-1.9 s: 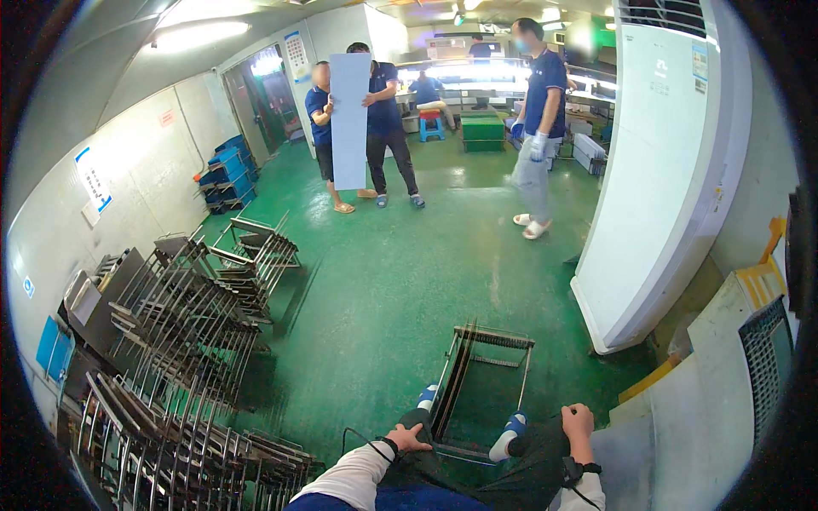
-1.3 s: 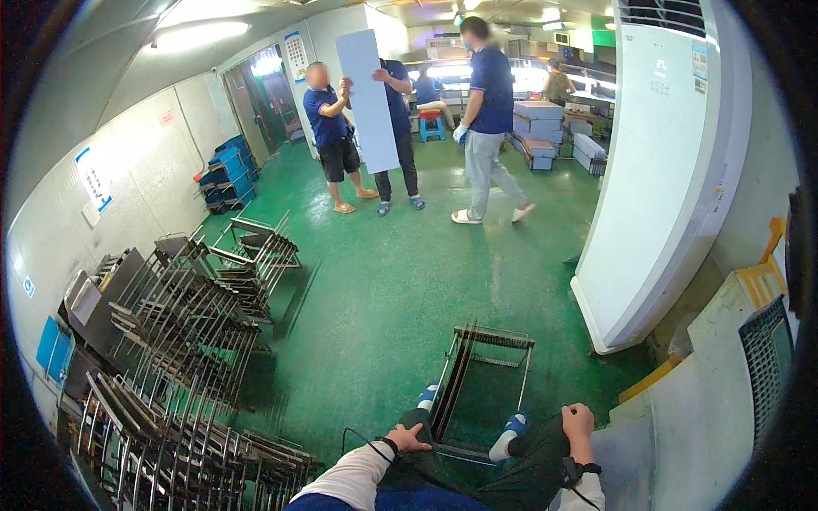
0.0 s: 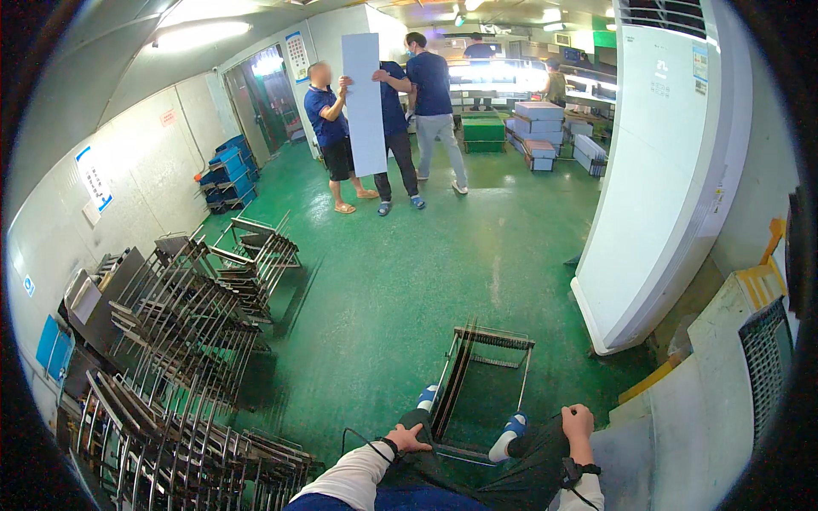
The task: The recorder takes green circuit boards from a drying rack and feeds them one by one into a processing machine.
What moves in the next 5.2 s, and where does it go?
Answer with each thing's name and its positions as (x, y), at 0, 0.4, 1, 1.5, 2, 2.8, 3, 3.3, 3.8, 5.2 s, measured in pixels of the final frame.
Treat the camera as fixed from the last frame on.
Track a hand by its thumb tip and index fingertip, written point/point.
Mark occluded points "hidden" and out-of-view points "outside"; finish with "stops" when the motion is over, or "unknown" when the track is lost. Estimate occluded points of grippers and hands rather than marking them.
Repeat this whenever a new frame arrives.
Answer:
green circuit board: (456, 385) (456, 385) (456, 385) (456, 385) (456, 385) (456, 385) (456, 385) (456, 385) (467, 381) (490, 375)
right hand: (566, 410)/(570, 411) (566, 410)/(570, 412) (566, 410)/(570, 413) (563, 408)/(567, 410) (565, 408)/(570, 410) (545, 400)/(550, 401) (497, 396)/(502, 402) (468, 404)/(475, 414) (464, 404)/(472, 413) (505, 392)/(510, 396)

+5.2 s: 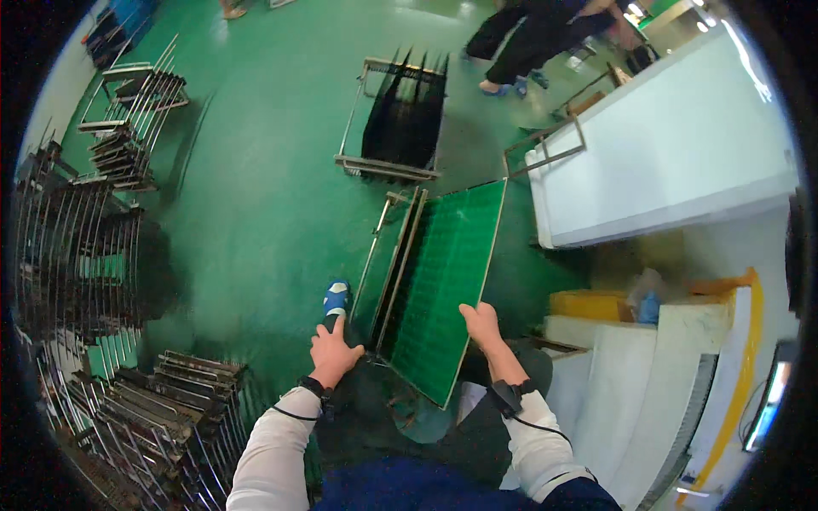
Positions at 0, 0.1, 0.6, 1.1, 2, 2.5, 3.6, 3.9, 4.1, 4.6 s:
green circuit board: (447, 287) (459, 294) (595, 345) (690, 426) (692, 430) (694, 432) (700, 416) (700, 416) (700, 416) hidden
left hand: (360, 351)/(340, 317) (360, 351)/(339, 318) (356, 346)/(336, 314) (344, 334)/(324, 300) (333, 339)/(316, 311) (329, 339)/(314, 310) (341, 366)/(316, 333) (348, 366)/(324, 332) stops
right hand: (462, 308)/(465, 311) (484, 315)/(480, 311) (622, 388)/(619, 378) (658, 471)/(661, 461) (673, 442)/(665, 438) (670, 432)/(677, 434) (673, 408)/(679, 408) (590, 349)/(597, 341) (515, 325)/(514, 321) (416, 320)/(420, 318)

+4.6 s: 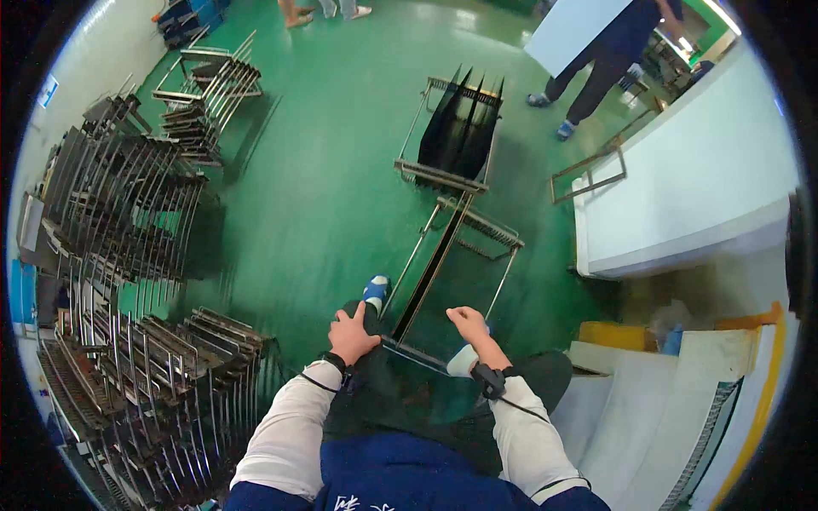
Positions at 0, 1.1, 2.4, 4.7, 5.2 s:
green circuit board: (435, 270) (448, 273) (518, 293) (684, 479) (684, 477)
left hand: (377, 340)/(360, 303) (381, 339)/(366, 298) (398, 333)/(386, 298) (372, 318)/(361, 289) (372, 321)/(360, 295)
right hand: (448, 311)/(453, 313) (441, 299)/(447, 300) (557, 318)/(555, 318) (662, 483)/(659, 478) (666, 481)/(663, 477)

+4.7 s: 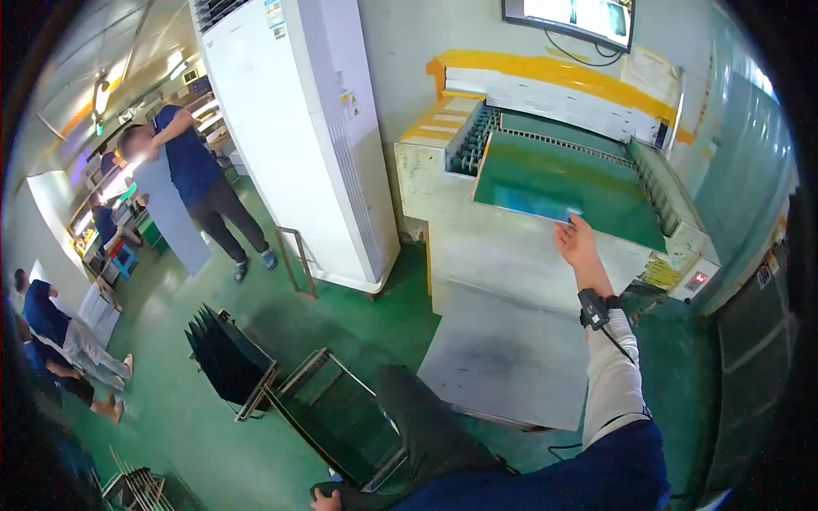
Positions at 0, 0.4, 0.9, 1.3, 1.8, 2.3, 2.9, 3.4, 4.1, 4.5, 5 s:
green circuit board: (565, 185) (566, 183) (558, 154) stops
green circuit board: (306, 436) (306, 436) (306, 436) (306, 436) (306, 436) (306, 436) (302, 429) (307, 432) (304, 432) (309, 432) (286, 431)
left hand: (335, 491)/(314, 489) (335, 492)/(316, 492) (341, 492)/(320, 490) (343, 491)/(322, 490) (345, 491)/(327, 492) (346, 459)/(333, 456) (339, 449)/(326, 447) (324, 447)/(326, 457) (322, 452)/(323, 458) (325, 451)/(328, 453) (294, 441)/(298, 448)
right hand: (571, 213)/(565, 218) (572, 206)/(568, 211) (572, 205)/(561, 208) (492, 256)/(484, 264) (378, 349)/(380, 354) (382, 366)/(388, 364) stops

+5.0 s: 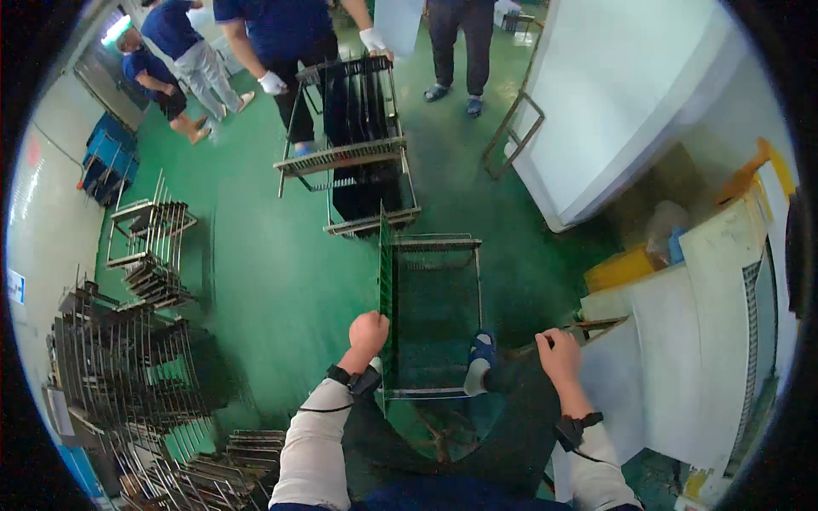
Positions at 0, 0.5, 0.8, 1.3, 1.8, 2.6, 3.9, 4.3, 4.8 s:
green circuit board: (386, 304) (352, 290) (373, 309) (494, 334) (656, 356) (732, 421) (744, 401) (747, 397) (751, 395)
left hand: (383, 318)/(377, 325) (316, 326)/(300, 345) (274, 380)/(274, 400) (356, 418)/(371, 416) (480, 407)/(492, 402) (393, 384)/(392, 379) (378, 383)/(374, 371) stops
right hand: (541, 337)/(546, 340) (538, 331)/(542, 332) (556, 307)/(546, 303) (634, 337)/(613, 324) (684, 415)/(677, 400) (697, 456)/(699, 453) (716, 432)/(715, 430) (720, 426)/(719, 424) (725, 421)/(722, 420)

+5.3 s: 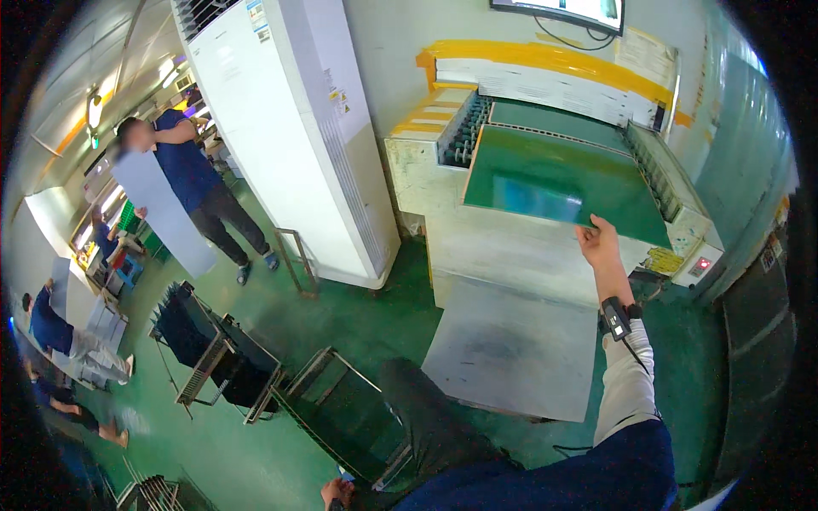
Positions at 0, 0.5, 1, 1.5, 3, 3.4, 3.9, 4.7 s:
green circuit board: (561, 180) (566, 177) (566, 174) (567, 174) (551, 159) stops
left hand: (348, 485)/(342, 481) (343, 474)/(343, 474) (339, 475)/(344, 475) (345, 478)/(343, 476) (346, 479)/(348, 480) (346, 478)/(350, 478) (350, 467)/(353, 468) (341, 446)/(337, 447)
right hand: (592, 215)/(591, 216) (598, 209)/(598, 212) (595, 207)/(595, 210) (596, 204)/(596, 207) (411, 317)/(408, 324) (392, 374)/(392, 367) (398, 368)/(398, 360) (391, 373)/(391, 367)

